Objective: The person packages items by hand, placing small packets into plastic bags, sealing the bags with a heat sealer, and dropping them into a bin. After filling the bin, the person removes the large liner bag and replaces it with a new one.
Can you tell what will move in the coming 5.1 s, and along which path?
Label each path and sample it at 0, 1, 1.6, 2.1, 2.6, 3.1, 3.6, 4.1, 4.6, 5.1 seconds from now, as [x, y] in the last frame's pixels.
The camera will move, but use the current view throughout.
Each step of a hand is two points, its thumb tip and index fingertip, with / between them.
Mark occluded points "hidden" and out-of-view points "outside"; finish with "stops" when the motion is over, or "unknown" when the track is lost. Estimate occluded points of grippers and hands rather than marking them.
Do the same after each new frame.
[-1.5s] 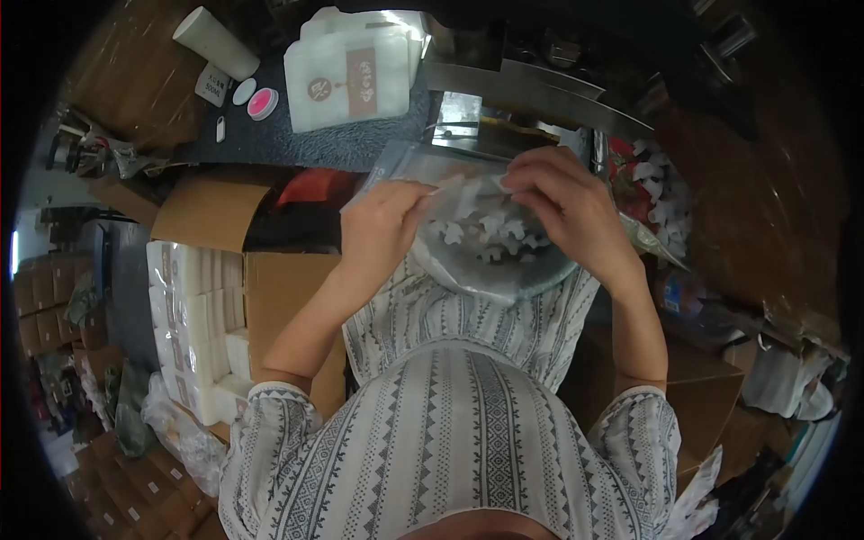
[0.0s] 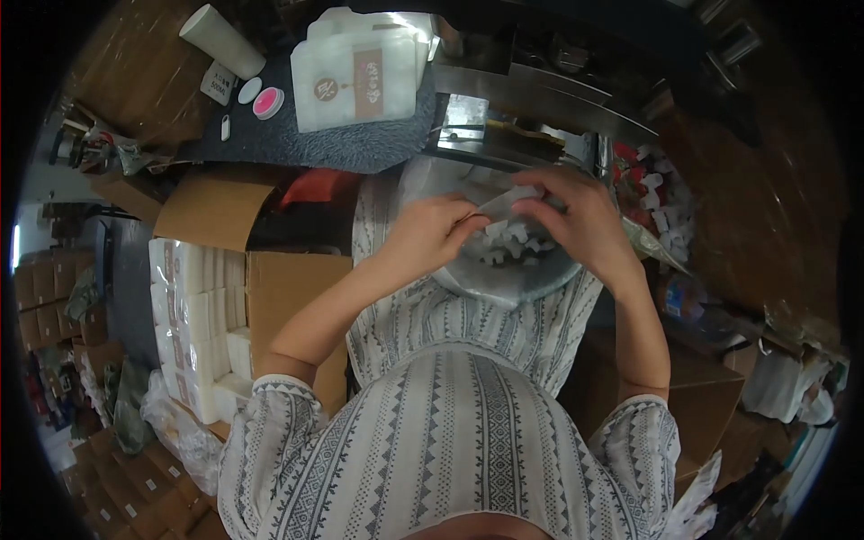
clear printed pouch: [493, 209] [509, 194] hidden hidden hidden hidden hidden hidden hidden hidden
clear printed pouch: [354, 84] [373, 144] [493, 211] [507, 209] [507, 209] hidden hidden hidden hidden hidden
clear printed pouch: hidden [357, 85] [357, 85] [357, 85] [395, 171] [508, 213] [515, 203] hidden hidden hidden
clear printed pouch: hidden hidden hidden hidden [358, 84] [358, 84] [375, 121] [442, 194] [512, 210] [510, 207]
white plastic spout: hidden hidden hidden hidden [539, 178] [528, 130] hidden hidden hidden hidden
left hand: [476, 226]/[478, 219] [374, 168]/[373, 160] [478, 221]/[474, 215] [440, 112]/[412, 92] [406, 184]/[403, 180] [504, 172]/[502, 179] [412, 176]/[400, 134] [431, 211]/[432, 200] [502, 161]/[504, 174] [384, 102]/[362, 74]
right hand: [522, 208]/[523, 180] [651, 202]/[666, 186] [528, 198]/[529, 169] [635, 188]/[638, 168] [552, 188]/[552, 164] [589, 189]/[593, 160] [646, 189]/[647, 180] [517, 197]/[522, 184] [659, 228]/[668, 224] [629, 193]/[628, 179]

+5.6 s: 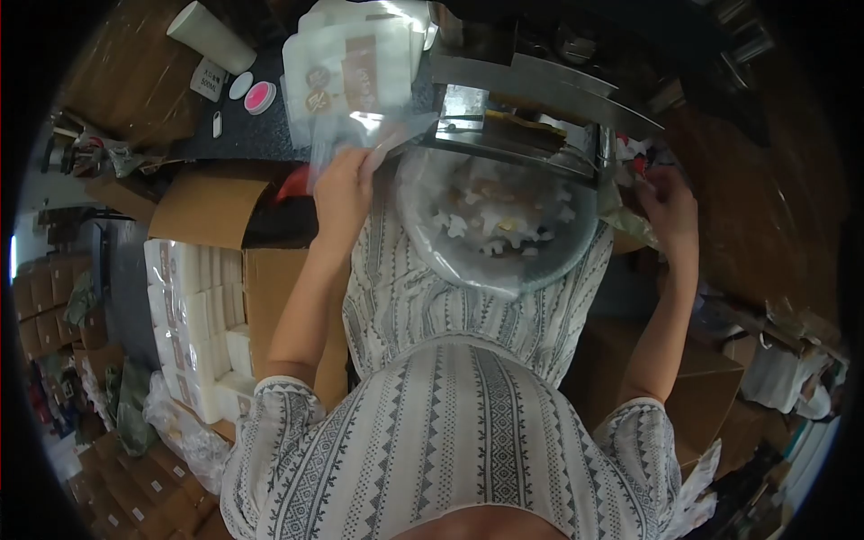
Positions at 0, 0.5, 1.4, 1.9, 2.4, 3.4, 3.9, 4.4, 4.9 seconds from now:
clear printed pouch: [367, 138] [496, 209] [504, 199] hidden hidden hidden hidden hidden hidden
clear printed pouch: [346, 92] [346, 92] [376, 160] [519, 209] [511, 216] hidden hidden hidden hidden
clear printed pouch: hidden hidden [349, 75] [349, 75] [349, 75] [440, 181] [512, 209] [511, 196] hidden
clear printed pouch: hidden hidden hidden hidden hidden [349, 75] [349, 75] [370, 143] [502, 212]
white plastic spout: [639, 166] [530, 168] hidden hidden hidden hidden hidden hidden hidden
white plastic spout: hidden hidden [516, 163] [563, 166] [532, 126] hidden hidden hidden hidden
white plastic spout: hidden hidden hidden hidden hidden hidden hidden [568, 165] [528, 148]
left hand: [374, 165]/[375, 152] [490, 211]/[491, 204] [389, 176]/[386, 171] [499, 201]/[493, 192] [511, 161]/[508, 177] [419, 185]/[416, 180] [508, 152]/[509, 161] [377, 169]/[371, 155] [482, 195]/[481, 189]
right hand: [637, 190]/[643, 175] [539, 184]/[536, 161] [535, 169]/[528, 146] [584, 180]/[574, 161] [594, 178]/[597, 148] [509, 182]/[504, 155] [630, 162]/[633, 144] [580, 176]/[573, 161] [546, 169]/[544, 145]

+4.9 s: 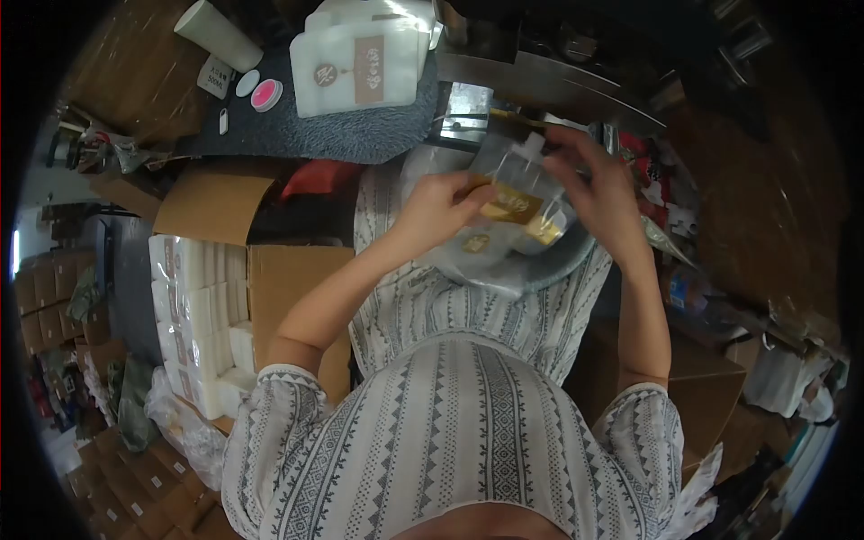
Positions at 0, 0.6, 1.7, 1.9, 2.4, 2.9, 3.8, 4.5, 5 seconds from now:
clear printed pouch: [355, 70] [376, 101] [513, 194] [513, 194] hidden hidden hidden hidden hidden
clear printed pouch: hidden hidden [362, 75] [368, 121] [495, 205] [514, 193] hidden hidden hidden
clear printed pouch: hidden hidden hidden hidden [362, 75] [362, 75] [386, 163] [516, 202] [517, 199]
left hand: [486, 192]/[486, 186] [412, 141]/[398, 111] [422, 105]/[398, 82] [405, 161]/[395, 135] [476, 208]/[479, 199] [440, 95]/[440, 99] [386, 180]/[387, 172] [506, 149]/[512, 158] [403, 139]/[372, 106]
right hand: [549, 167]/[547, 143] [642, 192]/[645, 177] [635, 177]/[635, 159] [640, 180]/[643, 167] [529, 175]/[522, 153] [635, 184]/[632, 169] [538, 180]/[533, 154] [537, 271]/[532, 255] [486, 242]/[494, 212]

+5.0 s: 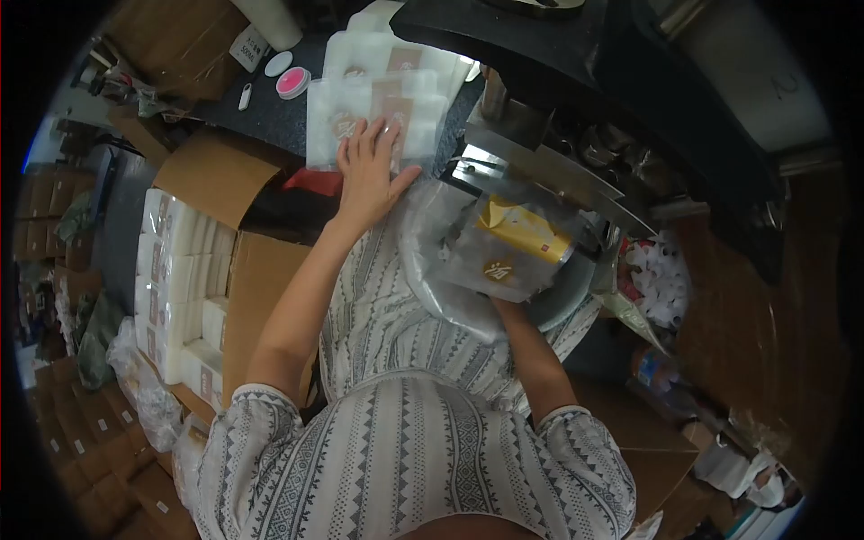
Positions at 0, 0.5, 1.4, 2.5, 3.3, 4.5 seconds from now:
clear printed pouch: [374, 124] [374, 124] [391, 167] [506, 264] [506, 267] hidden
clear printed pouch: hidden hidden [376, 122] [376, 122] [372, 150] [508, 261]
left hand: [416, 168]/[394, 126] [415, 168]/[396, 125] [386, 187]/[389, 179] [529, 203]/[527, 214] [393, 168]/[390, 158] [458, 174]/[446, 153]
right hand: [472, 281]/[488, 252] [470, 306]/[480, 281] [654, 277]/[659, 280] [622, 266]/[631, 245] [536, 246]/[544, 214] [630, 232]/[637, 219]

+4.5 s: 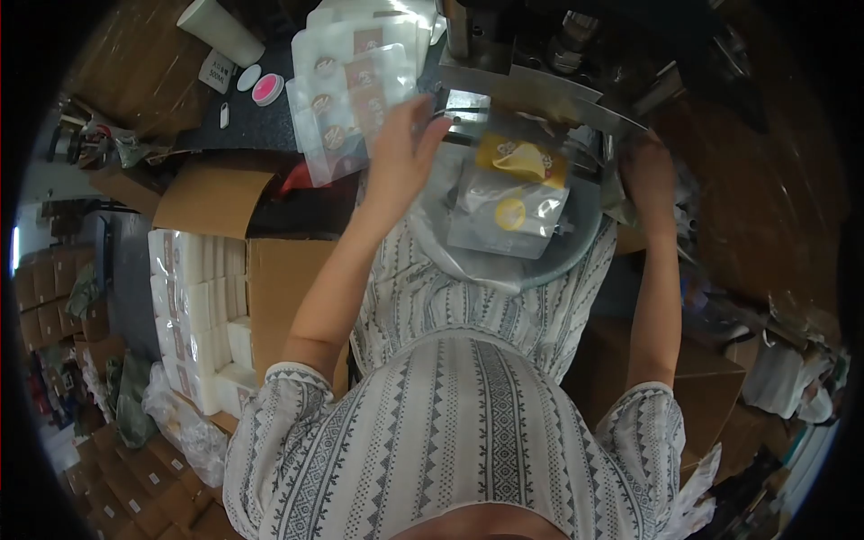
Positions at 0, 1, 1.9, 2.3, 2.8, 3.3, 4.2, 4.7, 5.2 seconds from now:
clear printed pouch: [348, 128] [514, 199] hidden hidden hidden hidden hidden hidden hidden
clear printed pouch: hidden [354, 98] [458, 174] [516, 199] [515, 194] hidden hidden hidden hidden
clear printed pouch: hidden hidden [354, 100] [354, 100] [364, 131] [460, 166] [513, 188] [513, 188] hidden
clear printed pouch: hidden hidden hidden hidden [357, 65] [357, 65] [356, 62] [355, 92] [395, 161]
white plastic spout: hidden hidden hidden hidden hidden [559, 181] [541, 144] [531, 125] hidden
white plastic spout: hidden hidden hidden hidden hidden hidden hidden [639, 183] [583, 167]
left hand: [443, 120]/[427, 106] [518, 137]/[517, 151] [447, 200]/[452, 192] [518, 143]/[517, 158] [376, 154]/[371, 141] [449, 187]/[450, 180] [391, 46]/[374, 30] [402, 127]/[382, 93] [416, 182]/[419, 172]
right hand: [623, 146]/[627, 132] [630, 176]/[632, 153] [519, 190]/[520, 155] [619, 173]/[628, 149] [643, 177]/[643, 168] [574, 193]/[585, 185] [683, 227]/[689, 218] [636, 194]/[647, 179] [580, 176]/[586, 156]

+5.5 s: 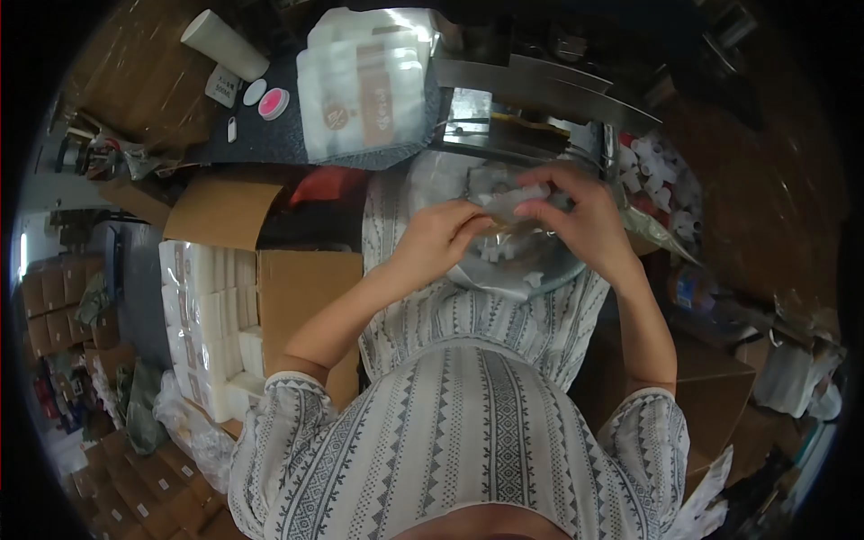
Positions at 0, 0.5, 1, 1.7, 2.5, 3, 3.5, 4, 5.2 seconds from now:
clear printed pouch: [497, 216] [518, 207] [513, 212] hidden hidden hidden hidden hidden hidden
clear printed pouch: [365, 111] [365, 111] [394, 164] [517, 215] [509, 215] hidden hidden hidden hidden
clear printed pouch: hidden hidden [364, 107] [364, 107] [384, 169] [521, 208] [517, 194] hidden hidden
clear printed pouch: hidden hidden hidden hidden [361, 103] [361, 103] [373, 129] [485, 200] hidden
clear printed pouch: hidden hidden hidden hidden hidden hidden hidden [361, 101] [363, 142]
white plastic spout: hidden hidden [533, 164] [536, 127] hidden hidden hidden hidden hidden
left hand: [483, 226]/[485, 217] [500, 148]/[499, 151] [385, 178]/[385, 169] [512, 171]/[511, 180] [387, 188]/[389, 177] [518, 156]/[520, 161] [403, 163]/[393, 141] [471, 214]/[471, 207] [389, 153]/[386, 149]
right hand: [522, 211]/[529, 179] [631, 179]/[634, 165] [535, 172]/[532, 145] [595, 180]/[600, 154] [524, 179]/[521, 151] [600, 167]/[605, 146] [633, 179]/[642, 164] [522, 189]/[519, 164] [505, 172]/[502, 143]

